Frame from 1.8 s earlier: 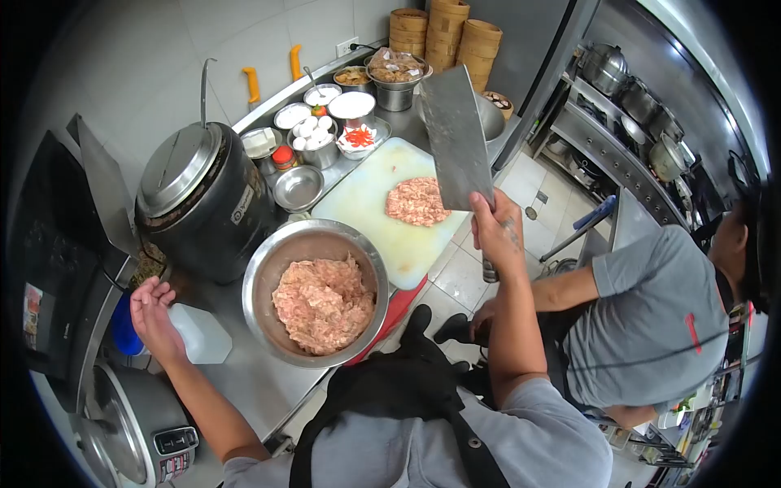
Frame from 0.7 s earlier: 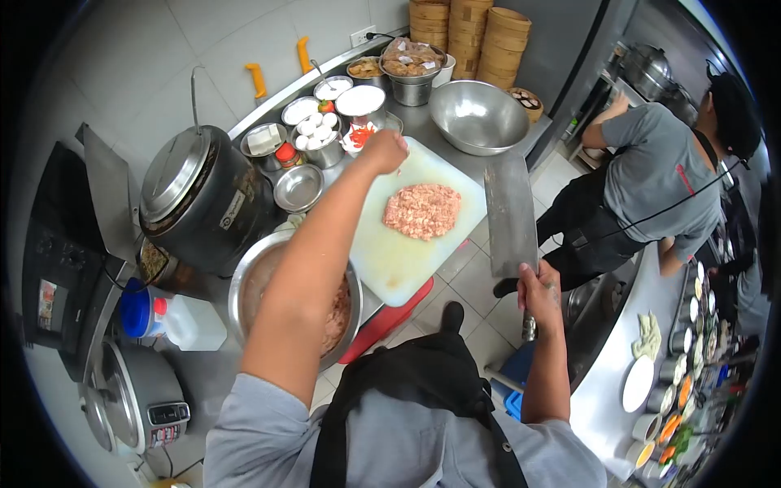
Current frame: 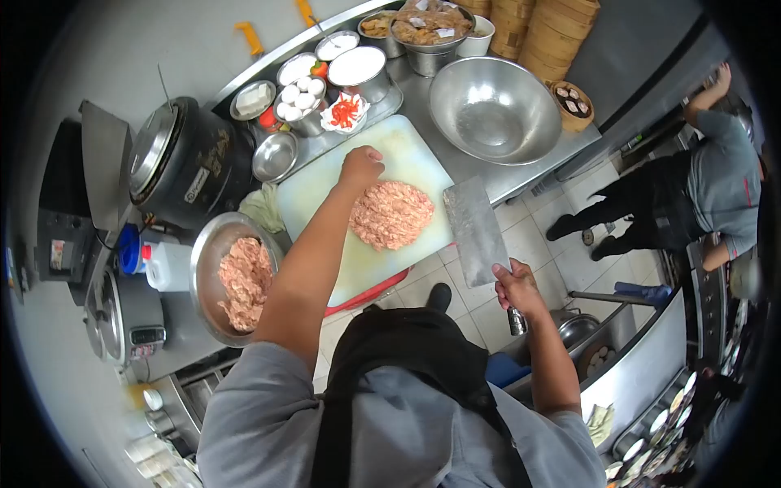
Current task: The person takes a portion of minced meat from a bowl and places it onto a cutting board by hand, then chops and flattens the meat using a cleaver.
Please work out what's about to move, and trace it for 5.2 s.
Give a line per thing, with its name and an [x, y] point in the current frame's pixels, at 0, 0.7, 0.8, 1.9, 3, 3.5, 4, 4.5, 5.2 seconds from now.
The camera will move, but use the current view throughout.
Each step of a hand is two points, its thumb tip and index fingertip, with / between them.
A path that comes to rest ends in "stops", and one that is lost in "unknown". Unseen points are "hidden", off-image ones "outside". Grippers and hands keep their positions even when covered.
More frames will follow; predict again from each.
steel cleaver: [480, 239] [368, 222] [360, 227] [411, 254] [407, 212] [411, 189] [396, 188] [409, 218] [393, 202]
small portion of minced meat: [392, 215] [369, 222] [366, 222] [373, 222] [388, 207] [389, 201] [390, 208] stops
left hand: [376, 167]/[377, 159] [341, 235]/[321, 220] [328, 230]/[313, 216] [375, 254]/[351, 198] [357, 207]/[350, 188] [362, 213]/[361, 198] [331, 234]/[322, 220] [330, 234]/[322, 222] [325, 234]/[321, 228]
right hand: [495, 266]/[495, 275] [413, 247]/[413, 242] [408, 253]/[411, 250] [431, 275]/[433, 283] [443, 248]/[449, 247] [440, 233]/[451, 237] [419, 233]/[430, 229] [430, 240]/[442, 237] [416, 240]/[429, 230]

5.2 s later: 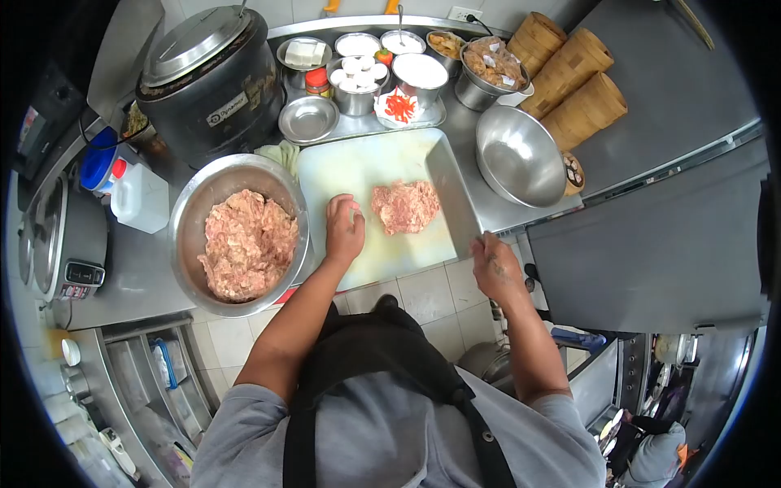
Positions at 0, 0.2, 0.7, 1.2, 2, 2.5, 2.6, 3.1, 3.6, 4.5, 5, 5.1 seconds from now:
steel cleaver: [456, 205] [435, 228] [459, 191] [428, 231] [454, 214] [437, 250] [443, 210] [402, 226] [393, 228] [371, 246] [377, 233] [351, 251]
left hand: [355, 214]/[354, 207] [354, 214]/[353, 206] [351, 211]/[349, 202] [343, 212]/[338, 197] [340, 210]/[334, 197] [339, 210]/[333, 200] [341, 210]/[336, 200] [274, 262]/[265, 235] [108, 269]/[106, 262] [113, 239]/[115, 232] [99, 230]/[100, 223] [99, 225]/[100, 219]
right hand: [473, 243]/[478, 238] [458, 250]/[464, 250] [466, 241]/[469, 244] [450, 258]/[456, 259] [461, 269]/[470, 271] [459, 274]/[469, 274] [456, 258]/[463, 258] [423, 258]/[431, 254] [407, 272]/[417, 274] [375, 275]/[387, 273] [361, 270]/[370, 275] [348, 283]/[359, 288]

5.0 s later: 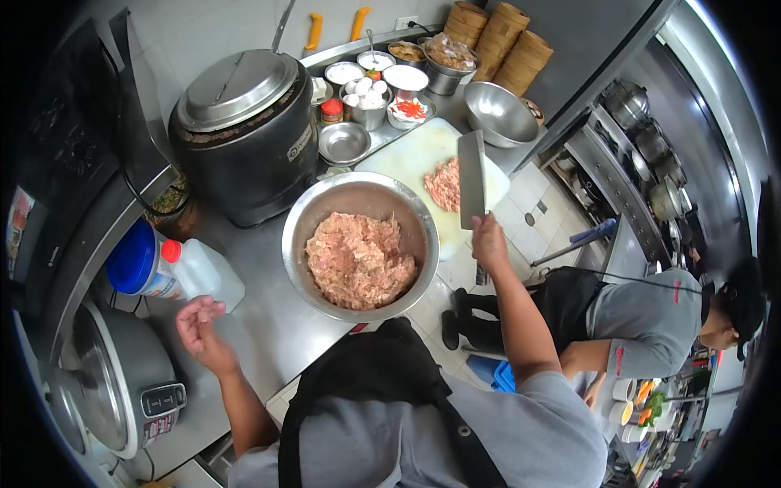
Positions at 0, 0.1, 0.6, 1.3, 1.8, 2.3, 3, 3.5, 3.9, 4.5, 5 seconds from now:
steel cleaver: [472, 189] [454, 215] [475, 175] [457, 204] [481, 165] [471, 179] [478, 161] [484, 165] [477, 181] [475, 200] [494, 200]
left hand: [201, 313]/[197, 305] [198, 308]/[195, 300] [197, 292]/[194, 285] [208, 286]/[207, 277] [205, 290]/[203, 283] [228, 289]/[226, 283] [240, 278]/[236, 274] [233, 280]/[229, 278] [235, 277]/[231, 275] [229, 275]/[226, 271] [236, 263]/[232, 257]
right hand: [476, 218]/[478, 222] [466, 236]/[471, 239] [474, 205]/[478, 211] [469, 218]/[473, 218] [476, 196]/[476, 201] [478, 195]/[480, 202] [474, 194]/[479, 190] [486, 186]/[484, 190] [474, 202]/[475, 204] [477, 212]/[475, 219] [479, 220]/[481, 229]

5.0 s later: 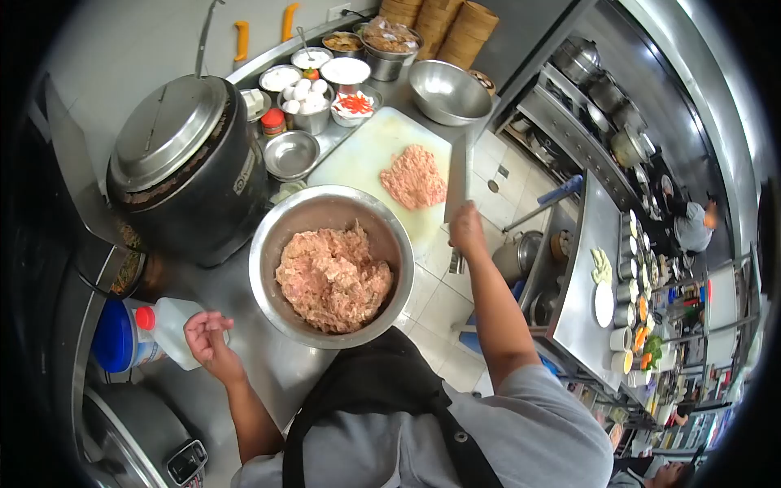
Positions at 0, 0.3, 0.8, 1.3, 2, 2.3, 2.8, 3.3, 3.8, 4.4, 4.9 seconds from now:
steel cleaver: [459, 187] [456, 201] [475, 214] [438, 183] [442, 183] [428, 192] [440, 198] [432, 196] [432, 187] [462, 161] [437, 172]
left hand: [211, 321]/[206, 316] [216, 315]/[211, 308] [319, 343]/[299, 329] [342, 319]/[325, 303] [289, 268]/[291, 257] [306, 265]/[297, 252] [306, 277]/[295, 260] [284, 277]/[281, 271] [280, 291]/[271, 285] [482, 240]/[463, 234] [482, 216]/[477, 209]
right hand: [447, 211]/[450, 219] [454, 226]/[455, 229] [485, 230]/[484, 237] [443, 220]/[442, 216] [440, 225]/[439, 221] [428, 241]/[430, 235] [432, 243]/[435, 236] [435, 242]/[436, 238] [446, 223]/[448, 226] [480, 166]/[480, 175] [469, 177]/[468, 173]

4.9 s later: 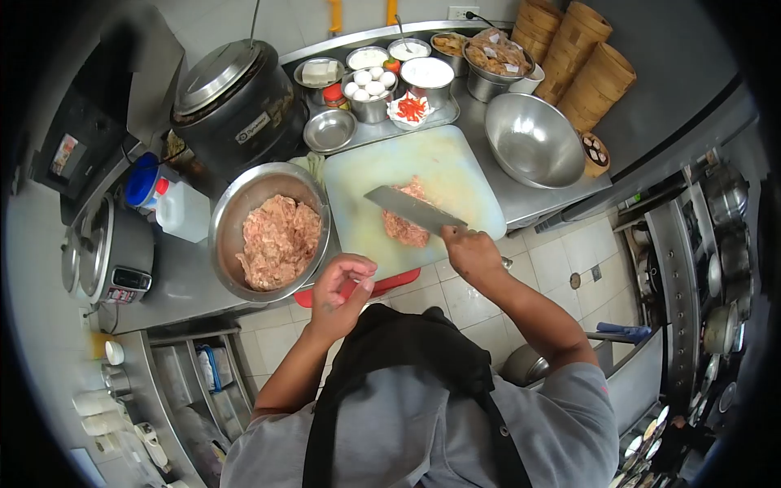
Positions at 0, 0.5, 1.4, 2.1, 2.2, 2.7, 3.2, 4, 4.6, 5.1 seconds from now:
steel cleaver: [419, 213] [458, 195] [438, 207] [440, 229] [439, 222] [453, 163] [493, 176] [473, 154] [476, 159] [474, 186]
small portion of minced meat: [406, 217] [406, 217] [410, 222] [400, 209] [398, 203] [414, 187] [424, 179] [423, 193] stops
left hand: [370, 282]/[366, 270] [394, 241]/[387, 228] [361, 216]/[361, 209] [406, 212]/[375, 209] [408, 205]/[376, 203] [390, 172]/[371, 164] [435, 187]/[411, 173] [394, 226]/[378, 218] stops
right hand: [456, 241]/[458, 237] [486, 217]/[494, 231] [488, 215]/[493, 214] [459, 238]/[460, 243] [460, 230]/[460, 236] [491, 183]/[500, 184] [523, 199]/[528, 202] [508, 182]/[509, 181] [512, 186]/[512, 184] [501, 198]/[502, 193]

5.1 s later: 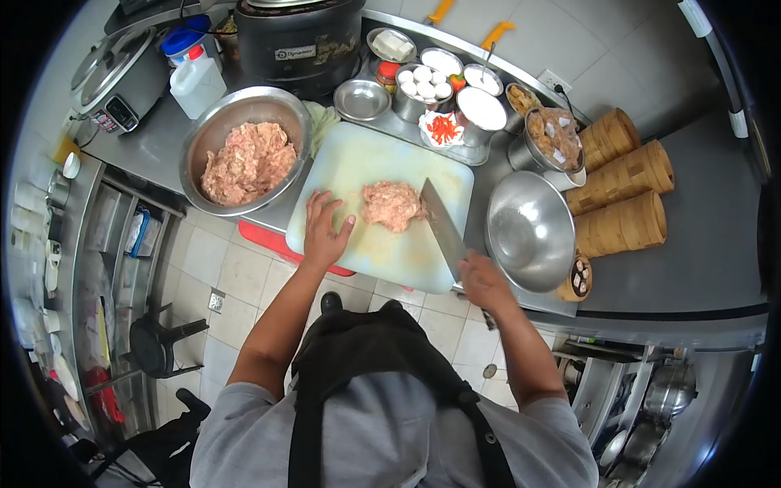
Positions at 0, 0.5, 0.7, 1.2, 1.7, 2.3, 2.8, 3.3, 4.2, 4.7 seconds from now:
steel cleaver: [445, 234] [463, 195] [448, 218] [426, 216] [442, 193] [441, 199] [417, 233] [425, 197] [415, 259] [412, 260]
left hand: [352, 219]/[340, 204] [349, 217]/[338, 203] [348, 215]/[338, 202] [346, 215]/[336, 200] [342, 215]/[333, 201] [331, 218]/[325, 199] [328, 221]/[321, 201] [323, 217]/[310, 196] [310, 215]/[298, 197] [308, 218]/[300, 200]
right hand: [461, 261]/[466, 258] [462, 244]/[468, 248] [465, 251]/[472, 252] [444, 256]/[451, 256] [457, 235]/[463, 238] [455, 243]/[461, 241] [437, 262]/[444, 260] [441, 249]/[450, 249] [448, 289]/[458, 289] [445, 290]/[454, 288]

